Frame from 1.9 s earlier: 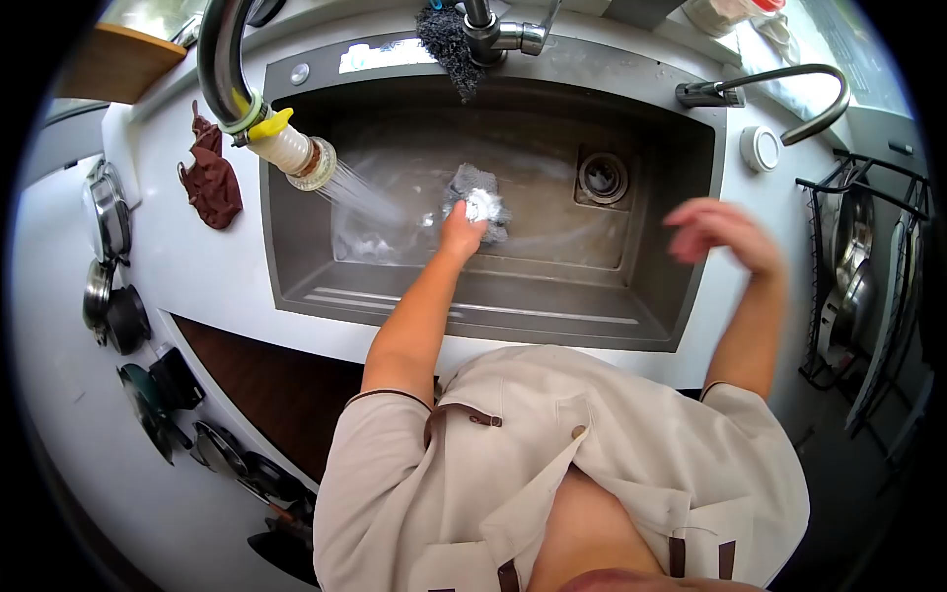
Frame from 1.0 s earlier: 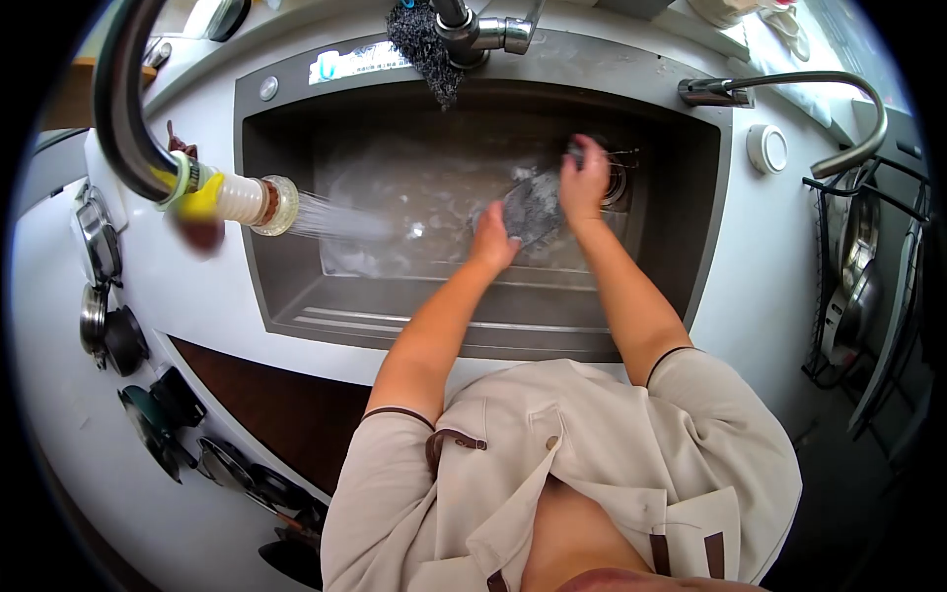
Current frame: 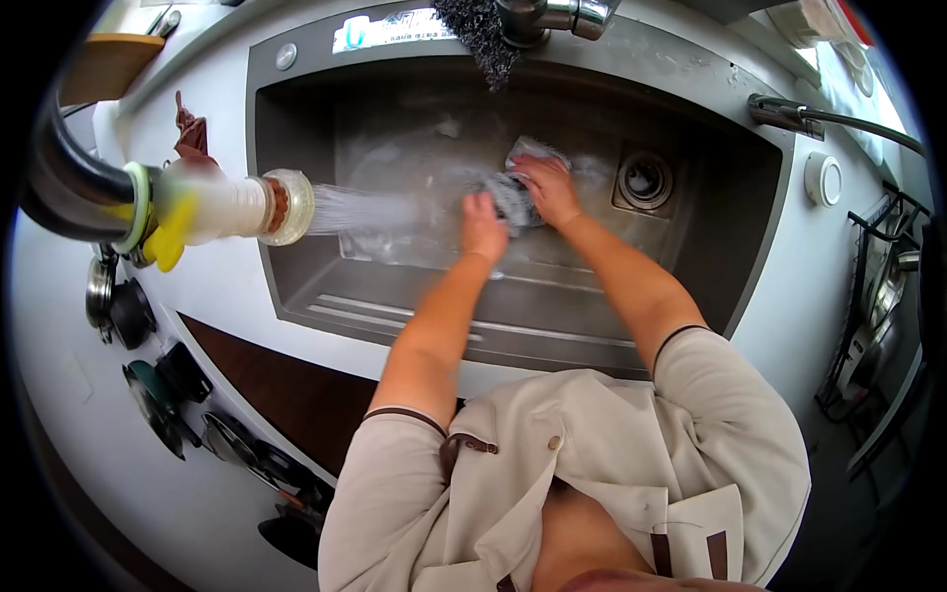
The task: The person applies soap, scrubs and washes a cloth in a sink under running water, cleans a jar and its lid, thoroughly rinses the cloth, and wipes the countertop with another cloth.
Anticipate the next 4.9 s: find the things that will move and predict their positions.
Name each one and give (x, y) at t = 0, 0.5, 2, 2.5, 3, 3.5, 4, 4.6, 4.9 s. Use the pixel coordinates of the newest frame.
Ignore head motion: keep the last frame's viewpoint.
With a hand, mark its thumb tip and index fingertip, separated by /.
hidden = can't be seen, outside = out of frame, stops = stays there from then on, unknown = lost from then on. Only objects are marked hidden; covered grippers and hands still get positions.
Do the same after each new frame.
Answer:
grey dishcloth: (515, 192) (563, 191) (540, 178) (528, 157) (578, 179) (570, 202) (564, 198) (550, 193) (553, 182)
left hand: (498, 222)/(487, 196) (566, 208)/(549, 170) (557, 205)/(539, 172) (562, 202)/(544, 164) (571, 204)/(558, 182) (552, 217)/(553, 211) (574, 226)/(557, 189) (574, 213)/(560, 178) (573, 223)/(559, 189)
right hand: (521, 187)/(512, 169) (524, 208)/(520, 194) (523, 162)/(522, 147) (507, 126)/(515, 121) (600, 144)/(588, 138) (610, 186)/(619, 168) (541, 238)/(548, 229) (537, 186)/(544, 174) (532, 153)/(537, 149)

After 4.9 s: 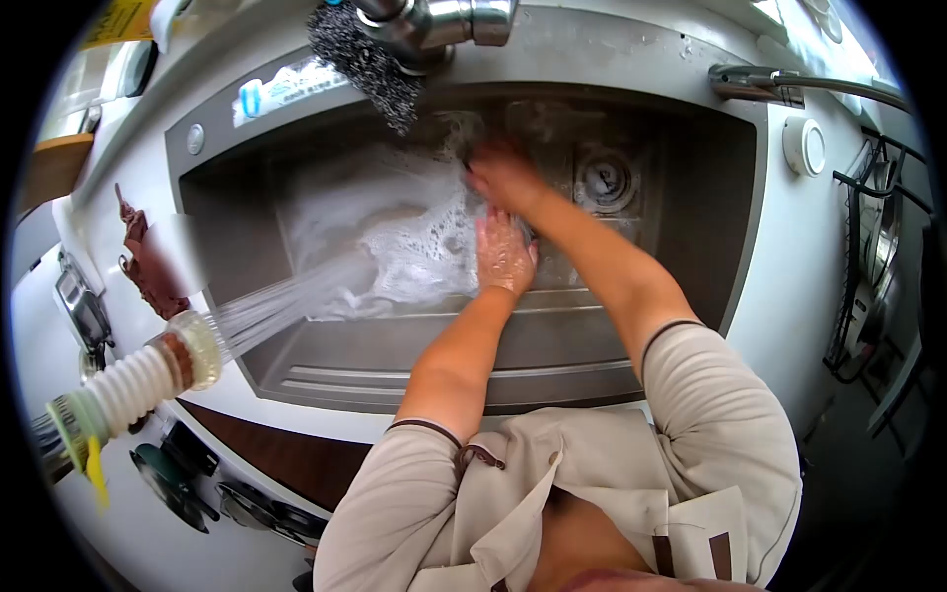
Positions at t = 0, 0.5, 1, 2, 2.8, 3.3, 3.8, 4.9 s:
grey dishcloth: (503, 207) (516, 207) (518, 202) (463, 210) (436, 248) (445, 213) (441, 221) (408, 219)
left hand: (534, 246)/(511, 212) (532, 252)/(511, 221) (543, 244)/(508, 209) (483, 246)/(448, 206) (435, 283)/(417, 242) (477, 233)/(446, 200) (471, 223)/(427, 202) (467, 217)/(432, 188)
right hand: (473, 182)/(478, 176) (531, 150)/(558, 82) (478, 9)/outside (451, 195)/(453, 188) (444, 239)/(451, 216) (437, 265)/(442, 258) (392, 194)/(395, 184) (404, 198)/(391, 177)

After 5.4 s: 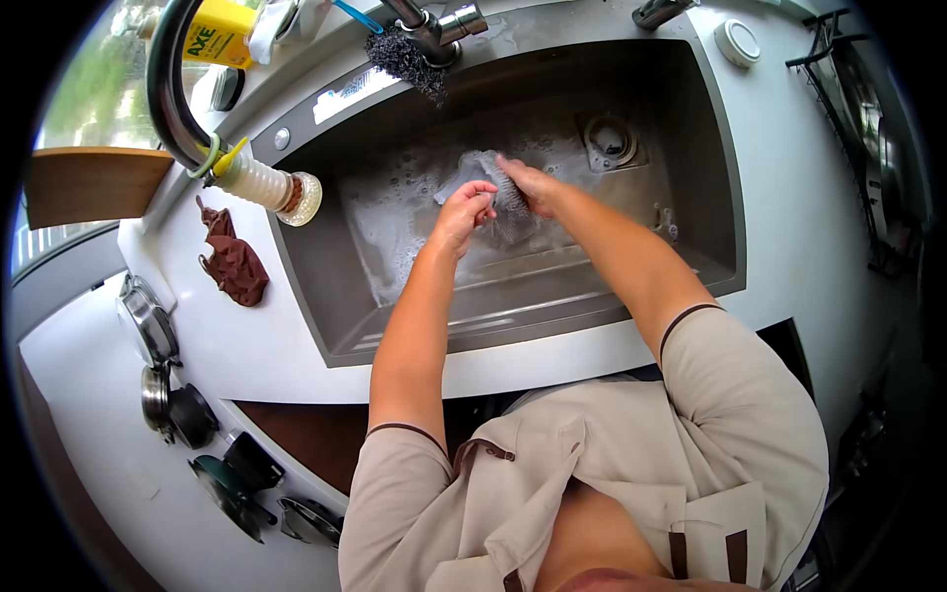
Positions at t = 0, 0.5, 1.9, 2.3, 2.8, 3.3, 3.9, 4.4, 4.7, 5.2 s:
grey dishcloth: (503, 195) (448, 209) (463, 220) (499, 197) (504, 197) (500, 204) (490, 187) (496, 187) (509, 183) (514, 171)
left hand: (490, 194)/(493, 190) (434, 204)/(418, 180) (495, 205)/(454, 193) (496, 215)/(461, 198) (495, 211)/(467, 190) (494, 210)/(478, 186) (467, 228)/(459, 217) (505, 224)/(495, 190) (517, 208)/(505, 178) (517, 214)/(500, 181)
right hand: (494, 158)/(494, 167) (460, 189)/(475, 173) (453, 206)/(459, 209) (457, 228)/(448, 210) (473, 231)/(478, 226) (473, 166)/(482, 151) (497, 192)/(516, 182) (518, 178)/(518, 158) (490, 171)/(493, 165) (515, 137)/(519, 139)

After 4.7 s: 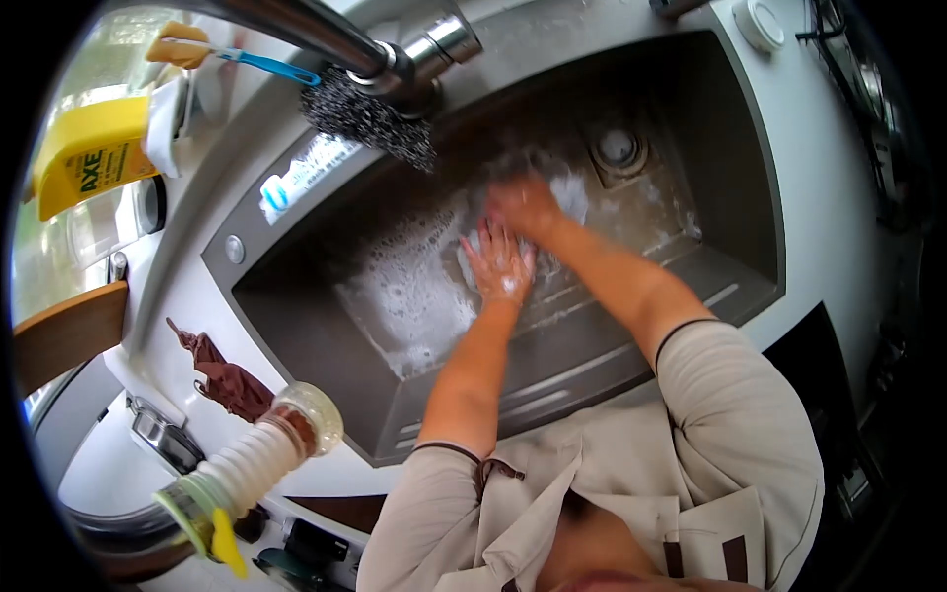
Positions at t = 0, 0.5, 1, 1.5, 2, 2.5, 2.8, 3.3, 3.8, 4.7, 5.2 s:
grey dishcloth: (518, 225) (519, 207) (512, 230) (513, 224) (530, 227) (529, 200) (523, 218) (525, 210) (533, 224) (461, 258) (428, 276)
left hand: (533, 250)/(510, 218) (533, 256)/(506, 223) (528, 282)/(513, 250) (538, 230)/(486, 202) (518, 238)/(503, 200) (543, 237)/(507, 202) (540, 235)/(503, 203) (537, 239)/(502, 202) (537, 257)/(506, 214) (482, 299)/(436, 263) (469, 292)/(434, 264)
right hand: (495, 218)/(496, 209) (511, 165)/(514, 165) (490, 224)/(495, 220) (514, 211)/(505, 191) (509, 244)/(506, 234) (503, 145)/(508, 145) (503, 225)/(504, 214) (506, 212)/(509, 206) (521, 172)/(522, 164) (456, 225)/(461, 202) (426, 296)/(423, 283)

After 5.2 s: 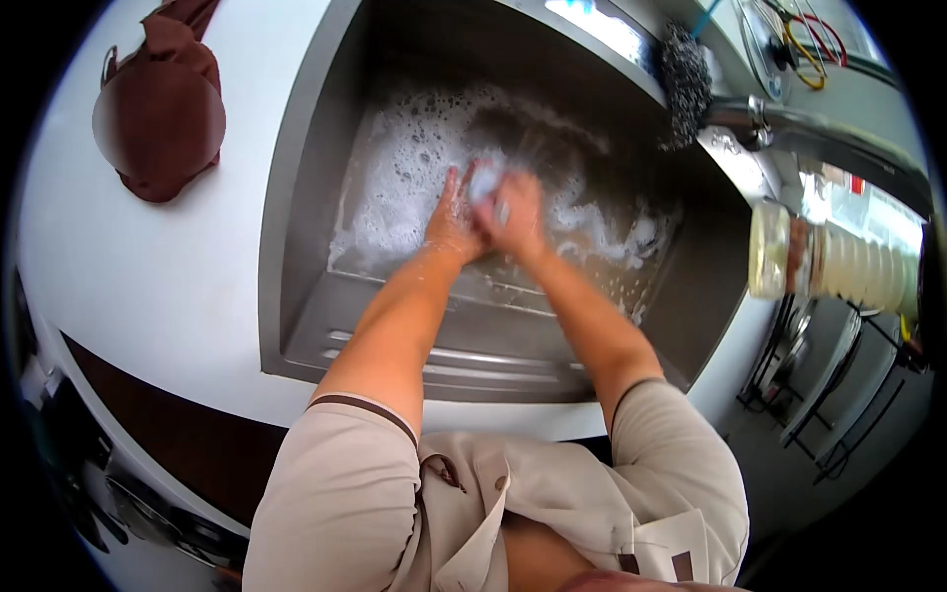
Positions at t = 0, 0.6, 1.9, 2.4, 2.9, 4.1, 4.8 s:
grey dishcloth: (487, 186) (512, 194) (552, 173) (559, 203) (510, 170) (476, 183) (503, 179)
left hand: (498, 231)/(486, 181) (505, 233)/(500, 176) (534, 223)/(512, 126) (535, 240)/(535, 192) (504, 211)/(494, 152) (498, 211)/(491, 163) (499, 217)/(497, 161)
right hand: (483, 201)/(491, 188) (516, 162)/(523, 158) (572, 170)/(572, 138) (585, 216)/(572, 190) (537, 133)/(548, 119) (479, 151)/(483, 145) (502, 143)/(511, 149)

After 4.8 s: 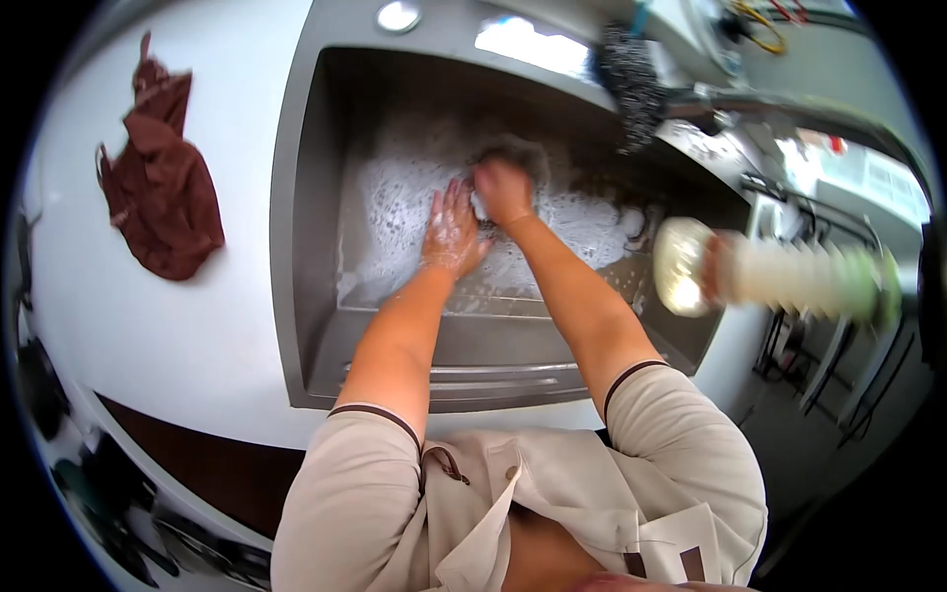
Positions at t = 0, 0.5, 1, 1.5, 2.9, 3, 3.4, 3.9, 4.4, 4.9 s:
grey dishcloth: (481, 207) (525, 222) (480, 178) (446, 205) (467, 261) (462, 270) (453, 257) (509, 242) (465, 280) (448, 260)
chrome faucet lever handle: hidden (733, 126) hidden hidden hidden hidden (699, 120) (699, 120) (699, 120) hidden
left hand: (484, 242)/(473, 191) (523, 206)/(494, 199) (479, 174)/(465, 166) (431, 196)/(436, 193) (448, 226)/(424, 215) (448, 230)/(452, 239) (448, 247)/(456, 250) (457, 234)/(475, 251) (463, 252)/(464, 249) (433, 237)/(435, 239)
right hand: (474, 174)/(484, 178) (740, 107)/(740, 132) (598, 182)/(585, 199) (466, 185)/(463, 212) (470, 223)/(463, 228) (457, 244)/(445, 241) (442, 258)/(435, 252) (475, 269)/(483, 256) (465, 265)/(460, 251) (468, 266)/(483, 239)

